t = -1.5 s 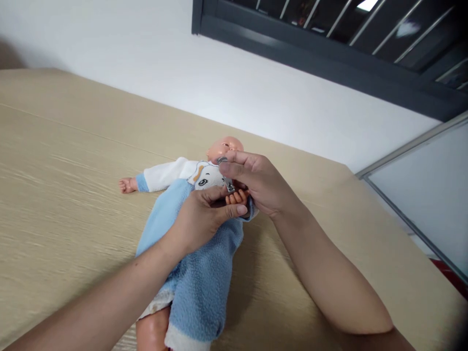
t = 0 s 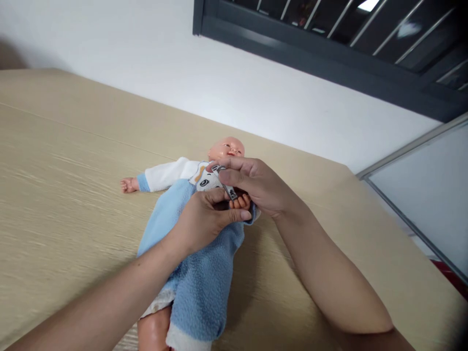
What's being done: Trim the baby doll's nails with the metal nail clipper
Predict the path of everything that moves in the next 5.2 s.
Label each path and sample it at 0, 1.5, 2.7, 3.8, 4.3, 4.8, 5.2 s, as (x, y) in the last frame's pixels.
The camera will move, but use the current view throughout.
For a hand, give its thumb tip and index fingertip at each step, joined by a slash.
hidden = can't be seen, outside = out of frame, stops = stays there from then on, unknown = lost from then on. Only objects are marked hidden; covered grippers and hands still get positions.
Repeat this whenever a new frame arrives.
metal nail clipper: (226, 183) (227, 172) (229, 172) (227, 179) (227, 178) (226, 180) (227, 167)
left hand: (256, 214)/(247, 206) (263, 206)/(245, 211) (261, 208)/(243, 209) (261, 209)/(247, 210) (255, 209)/(249, 206) (259, 208)/(250, 206) (255, 209)/(252, 204)
right hand: (214, 171)/(207, 171) (215, 155)/(213, 156) (217, 154)/(221, 159) (212, 165)/(214, 168) (214, 162)/(218, 171) (212, 164)/(213, 175) (221, 152)/(222, 163)

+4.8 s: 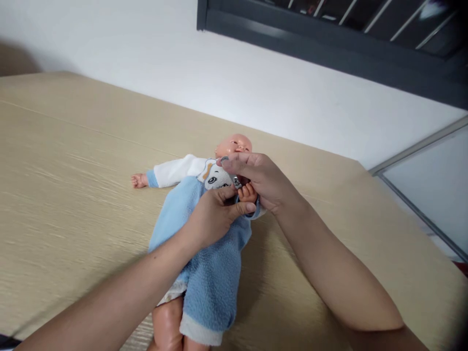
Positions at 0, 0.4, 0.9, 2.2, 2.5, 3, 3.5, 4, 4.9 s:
metal nail clipper: (233, 175) (235, 163) (287, 190) (288, 199) (264, 179) (285, 169) (259, 176) stops
baby doll in blue and white outfit: (208, 222) (207, 221) (209, 227) (224, 235) (226, 228) (229, 220) stops
left hand: (267, 203)/(257, 202) (263, 205)/(260, 200) (263, 255)/(274, 243) (227, 232)/(226, 212) (261, 234)/(243, 234) (251, 198)/(246, 201) (252, 194)/(237, 204) (250, 193)/(239, 201) (249, 194)/(240, 199)
right hand: (220, 160)/(220, 171) (228, 147)/(229, 159) (293, 173)/(275, 174) (296, 185)/(282, 177) (277, 160)/(263, 155) (283, 162)/(287, 148) (262, 162)/(262, 160) (261, 165)/(261, 162) (265, 163)/(263, 168)

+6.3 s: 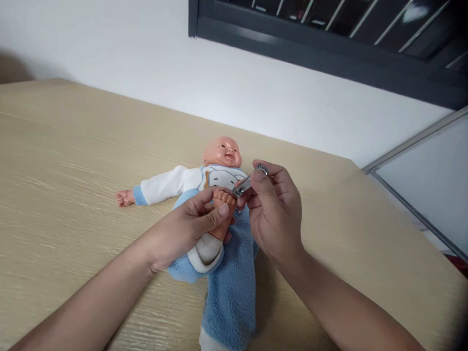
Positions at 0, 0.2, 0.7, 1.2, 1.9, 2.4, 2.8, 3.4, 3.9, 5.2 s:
left hand: (241, 202)/(238, 207) (241, 201)/(234, 208) (243, 204)/(229, 211) (243, 205)/(235, 211) (245, 209)/(232, 214) (246, 211)/(235, 215) (246, 212)/(240, 210) (248, 210)/(237, 212) (247, 213)/(235, 216) (251, 218)/(240, 219)
right hand: (252, 167)/(255, 169) (250, 170)/(254, 172) (251, 171)/(255, 172) (252, 168)/(255, 171) (247, 166)/(248, 171) (247, 166)/(248, 171) (250, 163)/(249, 167) (248, 166)/(252, 165) (245, 165)/(246, 179) (242, 164)/(242, 182)

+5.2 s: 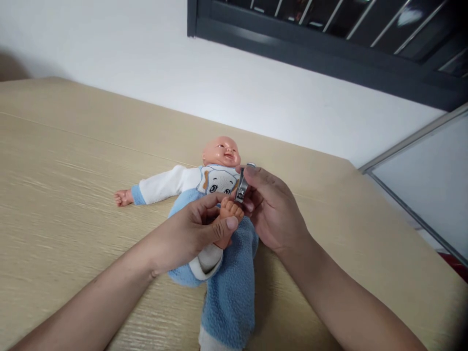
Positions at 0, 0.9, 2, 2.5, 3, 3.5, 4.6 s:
right hand: (242, 164)/(241, 182) (245, 167)/(254, 166) (245, 163)/(252, 175) (240, 165)/(240, 175) (239, 168)/(241, 177) (241, 169)/(249, 168) (240, 165)/(244, 173)

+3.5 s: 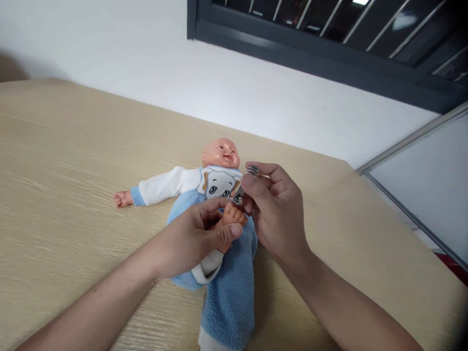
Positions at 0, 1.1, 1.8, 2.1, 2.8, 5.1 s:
metal nail clipper: (243, 187) (243, 186) (238, 188) (243, 189) (241, 192) (347, 155)
left hand: (254, 222)/(242, 221) (254, 224)/(244, 219) (258, 245)/(247, 228) (260, 246)/(237, 238) (258, 244)/(246, 232) unknown
right hand: (240, 170)/(248, 169) (239, 166)/(243, 175) (236, 169)/(239, 188) (237, 171)/(240, 174) (236, 174)/(241, 173) (384, 125)/(331, 135)

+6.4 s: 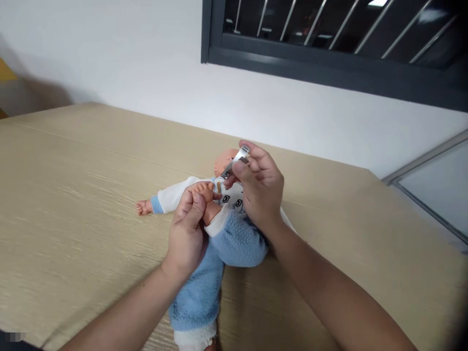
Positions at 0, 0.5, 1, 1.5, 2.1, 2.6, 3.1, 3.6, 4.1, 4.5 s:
metal nail clipper: (235, 163) (226, 170) (226, 172) (234, 167) (227, 170) (229, 169) (226, 171) (230, 169) stops
left hand: (201, 188)/(211, 190) (203, 188)/(210, 196) (203, 187)/(212, 195) (204, 187)/(213, 195) (206, 187)/(214, 200) (209, 188)/(213, 200) stops
right hand: (233, 159)/(239, 144) (228, 164)/(230, 153) (228, 165)/(229, 156) (243, 151)/(232, 153) (228, 162)/(226, 152) (235, 154)/(224, 154) (232, 157)/(221, 155) (231, 167)/(227, 148) (229, 167)/(228, 151) (228, 168)/(229, 152)

